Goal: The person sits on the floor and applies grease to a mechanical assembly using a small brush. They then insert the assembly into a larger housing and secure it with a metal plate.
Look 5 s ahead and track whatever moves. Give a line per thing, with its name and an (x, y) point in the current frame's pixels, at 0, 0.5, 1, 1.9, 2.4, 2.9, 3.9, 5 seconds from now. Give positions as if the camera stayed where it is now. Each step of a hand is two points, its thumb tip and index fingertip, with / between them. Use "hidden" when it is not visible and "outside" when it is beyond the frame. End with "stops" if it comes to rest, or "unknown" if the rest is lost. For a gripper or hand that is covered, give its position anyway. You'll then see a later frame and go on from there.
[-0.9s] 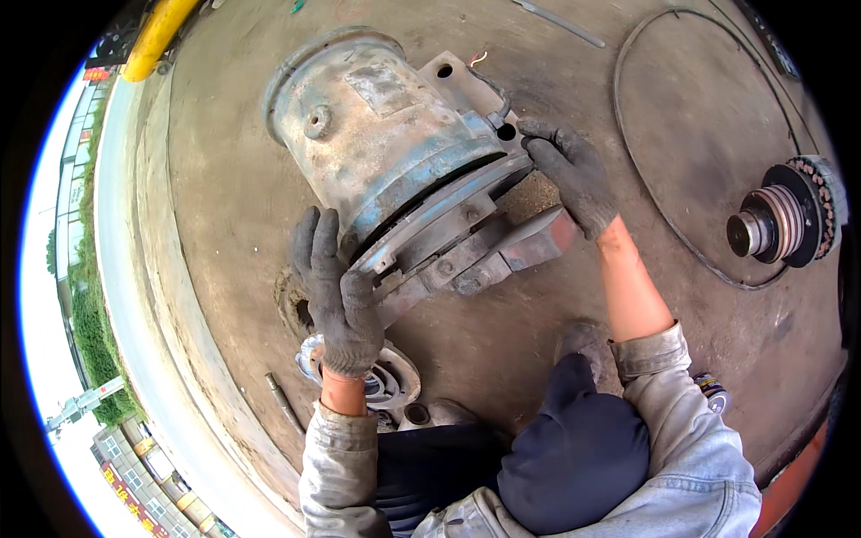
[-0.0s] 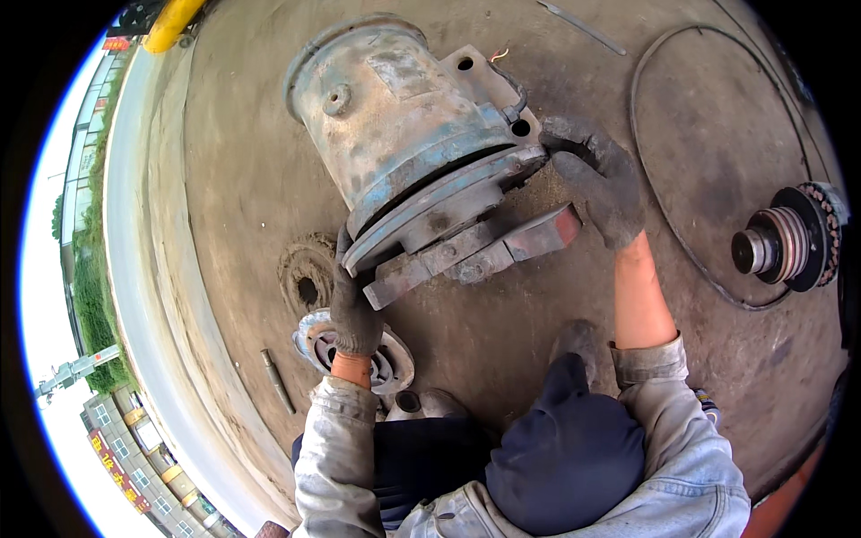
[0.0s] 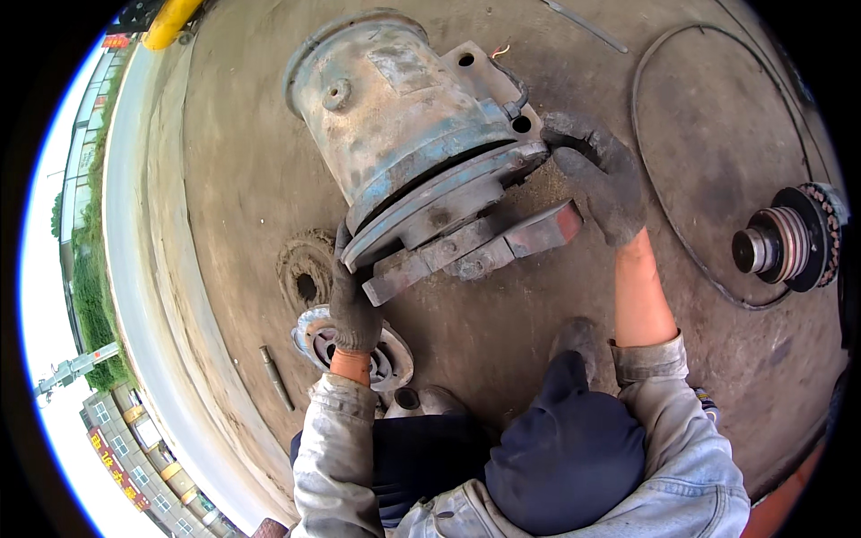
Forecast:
round blue metal end cover with shaft and weights assembly: (444, 202) (447, 225) (445, 232) (455, 255) (441, 238) (430, 215) (446, 212) (446, 212)
left hand: (336, 263)/(350, 224) (298, 265)/(310, 239) (345, 270)/(319, 221) (354, 275)/(321, 221) (346, 281)/(312, 234) (346, 283)/(317, 239) (357, 385)/(349, 364) (561, 523)/(583, 504)
right hand: (560, 156)/(549, 132) (527, 188)/(516, 156) (433, 153)/(424, 137) (348, 227)/(360, 185) (320, 228)/(352, 199) (339, 225)/(360, 205) (541, 228)/(530, 209) (636, 524)/(637, 525)

